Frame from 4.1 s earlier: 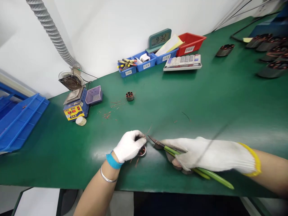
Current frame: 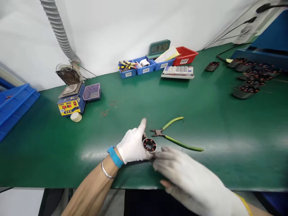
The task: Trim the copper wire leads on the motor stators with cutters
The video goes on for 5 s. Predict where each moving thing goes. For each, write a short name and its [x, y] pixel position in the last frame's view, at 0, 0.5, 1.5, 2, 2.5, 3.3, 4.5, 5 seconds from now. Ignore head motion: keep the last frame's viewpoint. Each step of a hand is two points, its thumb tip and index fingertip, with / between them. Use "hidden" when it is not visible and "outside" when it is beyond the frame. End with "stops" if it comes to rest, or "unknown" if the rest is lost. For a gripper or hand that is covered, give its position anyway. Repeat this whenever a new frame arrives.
copper-wound motor stator: [149, 145] [151, 146] [150, 150] [149, 149] [151, 149] [151, 150] [153, 145] [153, 151]
left hand: [154, 157]/[142, 118] [154, 157]/[152, 124] [156, 159]/[155, 128] [156, 160]/[152, 126] [157, 153]/[152, 128] [158, 156]/[153, 132] [154, 148]/[153, 138] [155, 153]/[151, 148]
right hand: [166, 168]/[153, 162] [159, 135]/[158, 139] [163, 148]/[158, 149] [161, 140]/[162, 142] [161, 151]/[157, 154] [167, 157]/[164, 161] [171, 160]/[164, 152] [164, 153]/[157, 150]

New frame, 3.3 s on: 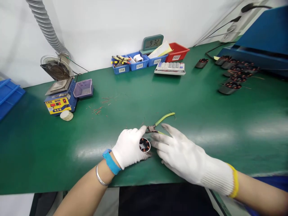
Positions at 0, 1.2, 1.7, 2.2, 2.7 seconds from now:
copper-wound motor stator: [144, 145] [146, 140] [145, 147] [150, 152] [156, 151]
left hand: [151, 151]/[146, 128] [147, 144]/[146, 133] [148, 149]/[144, 143] [157, 160]/[148, 139] [168, 171]/[162, 144]
right hand: [160, 151]/[156, 156] [163, 154]/[156, 146] [157, 147]/[150, 145] [161, 152]/[157, 155] [172, 159]/[173, 169]

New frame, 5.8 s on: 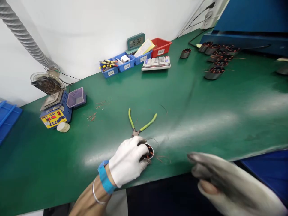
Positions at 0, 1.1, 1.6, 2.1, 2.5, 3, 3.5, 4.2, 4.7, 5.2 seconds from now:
copper-wound motor stator: [148, 152] [144, 156] [152, 153] [157, 165] [150, 145] [151, 157] [149, 156] [151, 155] [149, 153] [149, 146]
left hand: [147, 160]/[149, 158] [152, 169]/[146, 153] [157, 159]/[151, 151] [155, 171]/[141, 171] [158, 166]/[152, 144] [160, 162]/[157, 151] [160, 165]/[151, 148] [159, 161]/[150, 153] [154, 159]/[145, 150] [141, 152]/[141, 152]

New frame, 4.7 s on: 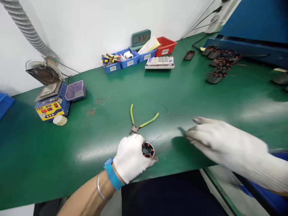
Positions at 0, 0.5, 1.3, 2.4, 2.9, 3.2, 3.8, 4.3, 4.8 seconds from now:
copper-wound motor stator: [148, 150] [149, 143] [147, 151] [144, 152] [144, 152] [143, 152] [145, 153] [147, 153] [149, 156]
left hand: [153, 156]/[145, 147] [141, 149]/[141, 149] [140, 149]/[138, 149] [146, 156]/[146, 151] [146, 157]/[147, 150] [147, 157]/[147, 151] [146, 156]/[148, 153] [147, 151]/[146, 153] [146, 147]/[145, 152]

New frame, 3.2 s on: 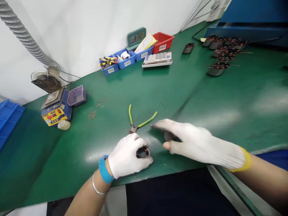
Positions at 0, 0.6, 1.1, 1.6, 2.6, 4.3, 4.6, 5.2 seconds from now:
copper-wound motor stator: [143, 152] [145, 153] [147, 153] [148, 156] [142, 157] [161, 169] [154, 160] [145, 154]
left hand: [147, 157]/[147, 152] [146, 157]/[147, 154] [147, 152]/[146, 154] [146, 148]/[144, 153] [146, 170]/[139, 157] unknown
right hand: [162, 144]/[153, 132] [153, 143]/[156, 147] [155, 145]/[157, 149] [155, 160]/[157, 165] unknown

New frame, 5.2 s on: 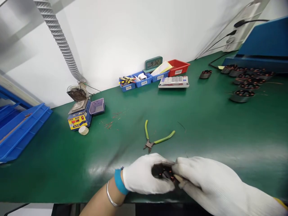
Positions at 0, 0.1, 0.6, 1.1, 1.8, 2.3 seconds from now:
green-handled wire cutters: [153, 140] [153, 140] [153, 140] [153, 140] [153, 140] [166, 143]
copper-wound motor stator: [164, 172] [166, 173] [163, 175] [149, 161] [147, 166] [146, 165]
right hand: [180, 172]/[181, 180] [178, 171]/[181, 178] [181, 170]/[173, 156] [180, 145]/[177, 144] unknown

